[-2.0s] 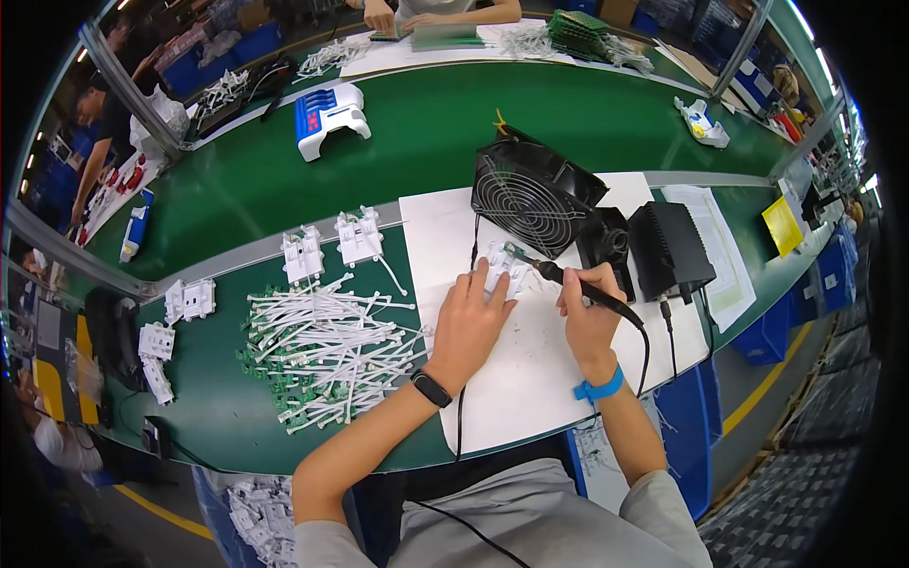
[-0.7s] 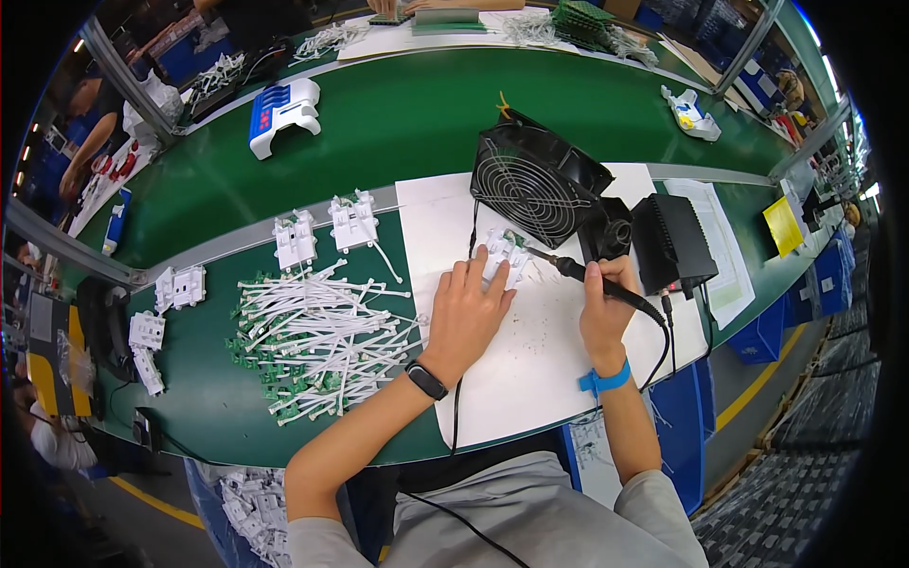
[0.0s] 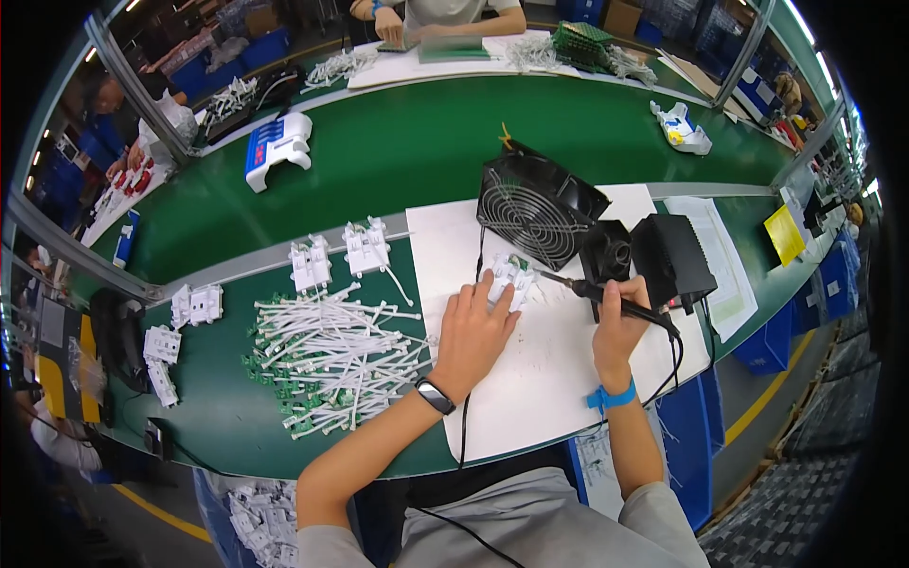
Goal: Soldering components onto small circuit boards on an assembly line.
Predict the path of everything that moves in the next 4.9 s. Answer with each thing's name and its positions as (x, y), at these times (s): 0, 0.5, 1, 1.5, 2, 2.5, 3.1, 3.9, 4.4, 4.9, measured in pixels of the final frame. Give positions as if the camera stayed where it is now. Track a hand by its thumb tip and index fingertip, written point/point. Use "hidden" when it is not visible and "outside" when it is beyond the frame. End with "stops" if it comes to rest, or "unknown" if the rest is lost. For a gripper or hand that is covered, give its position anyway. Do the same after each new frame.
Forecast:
black soldering iron: (602, 294) (679, 305) (642, 259) stops
white plastic housing with circuit board: (510, 281) (513, 279) (515, 285) (514, 286) (514, 288) (386, 286) (264, 266) (267, 284) stops
white plastic housing: (206, 304) (206, 304) (206, 304) (206, 304) (206, 304) (206, 304) (206, 304) (211, 296) (197, 296) (249, 282)
left hand: (512, 314)/(508, 286) (510, 312)/(505, 284) (510, 315)/(503, 287) (510, 312)/(505, 285) (510, 315)/(505, 287) (414, 294)/(392, 252) (284, 275)/(254, 253) (241, 301)/(203, 273) (219, 299)/(187, 278) (215, 270)/(250, 248)
right hand: (609, 281)/(611, 297) (686, 296)/(683, 310) (621, 249)/(628, 255) (619, 249)/(624, 245) (612, 300)/(626, 292) (611, 309)/(612, 315) (607, 308)/(608, 315) (568, 348)/(570, 355) (376, 419)/(352, 408) (359, 383)/(361, 365)

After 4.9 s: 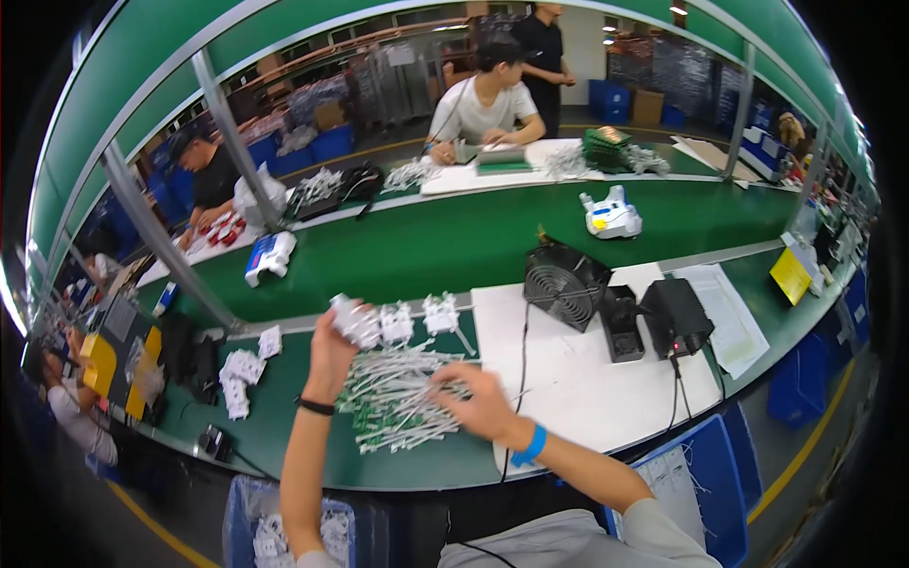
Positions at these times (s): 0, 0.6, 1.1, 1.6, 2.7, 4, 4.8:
white plastic housing: (355, 321) (453, 326) (482, 361) (475, 373) (530, 370) (581, 357) (578, 378)
small green circuit board with white wire: (433, 389) (499, 330) (485, 341) (494, 357) (546, 381) (591, 361) (575, 373)
left hand: (328, 308)/(355, 300) (434, 323)/(441, 295) (496, 397)/(476, 330) (499, 398)/(479, 339) (545, 381)/(545, 354) (587, 363)/(582, 321) (565, 384)/(571, 353)
right hand: (434, 395)/(438, 381) (493, 338)/(500, 327) (486, 349)/(489, 349) (495, 358)/(492, 369) (540, 384)/(546, 385) (607, 355)/(605, 352) (579, 375)/(574, 369)

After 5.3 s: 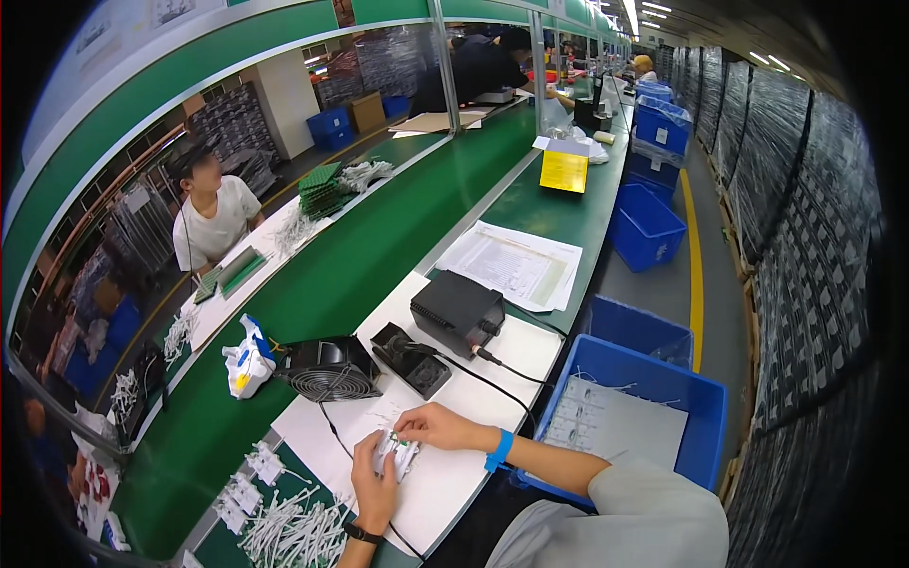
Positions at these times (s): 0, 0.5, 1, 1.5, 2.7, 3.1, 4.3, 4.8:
left hand: (389, 457)/(379, 435) (389, 459)/(387, 446) (414, 464)/(399, 438) (411, 461)/(395, 437) (404, 460)/(380, 433) unknown
right hand: (402, 436)/(395, 432) (400, 436)/(392, 429) (403, 434)/(394, 429) (403, 427)/(396, 425) (443, 385)/(439, 407) (444, 384)/(438, 412) (419, 364)/(424, 343) (424, 329)/(434, 327)

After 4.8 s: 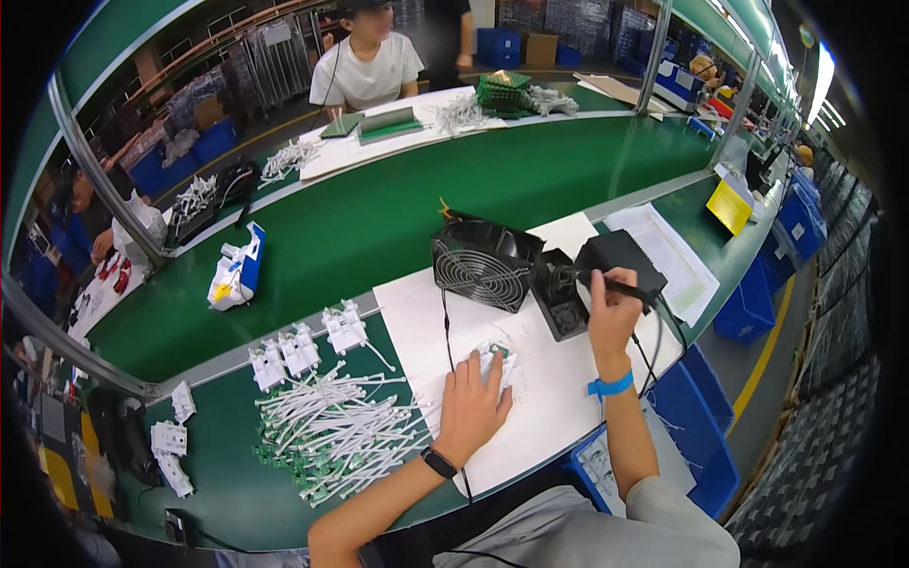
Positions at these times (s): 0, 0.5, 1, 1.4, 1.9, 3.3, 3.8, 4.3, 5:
black soldering iron: (604, 283) (586, 338) (564, 353) (562, 352) (577, 352) (579, 356) (565, 356) (552, 355) (557, 351)
left hand: (505, 390)/(495, 353) (487, 401)/(495, 365) (487, 403)/(494, 368) (487, 403)/(493, 368) (485, 403)/(494, 368) (475, 396)/(490, 370) (502, 393)/(499, 361) stops
right hand: (595, 275)/(603, 279) (589, 330)/(585, 334) (558, 346)/(559, 348) (556, 346)/(557, 348) (571, 344)/(569, 349) (569, 354)/(568, 358) (557, 354)/(558, 354) (544, 356)/(547, 353) (553, 346)/(554, 351)

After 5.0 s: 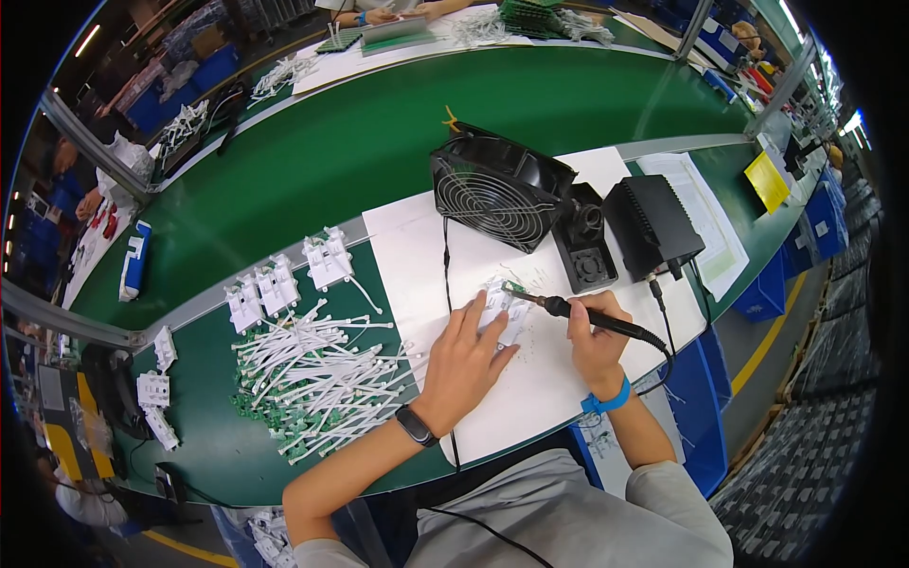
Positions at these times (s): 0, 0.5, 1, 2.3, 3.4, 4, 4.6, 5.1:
black soldering iron: (578, 312) (594, 322) (590, 321) (612, 224) (608, 212) stops
white plastic housing: (501, 307) (502, 308) (501, 309) (512, 302) (365, 247) stops
white plastic housing: (152, 389) (152, 389) (152, 389) (152, 389) (152, 389) (157, 369) (180, 353) (290, 314)
small green circuit board with white wire: hidden hidden hidden hidden hidden (289, 405) (327, 355) (379, 292)
left hand: (510, 347)/(500, 315) (509, 347)/(500, 316) (508, 346)/(501, 315) (516, 344)/(505, 311) (215, 313)/(176, 309) (179, 371)/(135, 354) (221, 355)/(169, 314) (308, 312)/(289, 312)
right hand: (571, 301)/(572, 306) (594, 309)/(590, 314) (587, 309)/(587, 315) (599, 213)/(597, 210) (484, 405)/(476, 394) (317, 421)/(299, 411) (344, 352)/(319, 341) (389, 298)/(380, 296)

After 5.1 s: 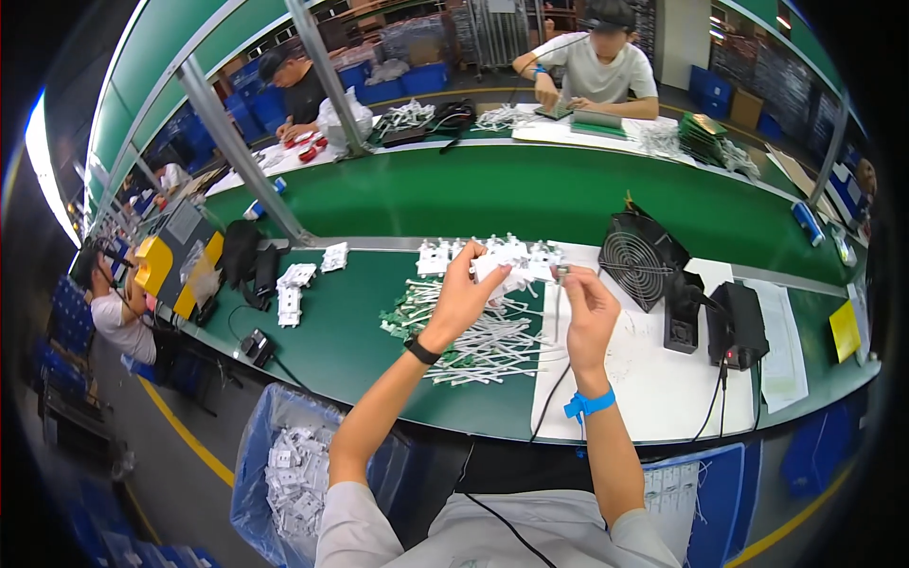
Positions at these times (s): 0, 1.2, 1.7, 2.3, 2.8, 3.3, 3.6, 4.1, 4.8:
black soldering iron: (709, 302) (709, 302) (709, 302) (699, 301) (705, 309) (715, 308) (727, 355) (687, 369) (681, 365)
white plastic housing: (500, 260) (528, 289) (610, 311) (619, 355) (629, 344) (625, 350) (626, 345) (617, 352) (616, 352)
small green circuit board with white wire: (560, 273) (557, 304) (620, 324) (629, 354) (640, 343) (638, 344) (637, 343) (626, 354) (626, 354)
left hand: (506, 268)/(490, 264) (537, 288)/(524, 285) (615, 315)/(603, 306) (628, 359)/(621, 343) (634, 351)/(632, 326) (630, 348)/(627, 325) (632, 361)/(630, 325) (599, 373)/(621, 353) (597, 373)/(622, 359)
right hand: (565, 277)/(558, 276) (572, 309)/(567, 303) (604, 349)/(603, 337) (691, 303)/(697, 294) (700, 304)/(703, 302) (711, 306)/(711, 306) (730, 344)/(731, 345) (693, 358)/(694, 360) (679, 357)/(683, 361)

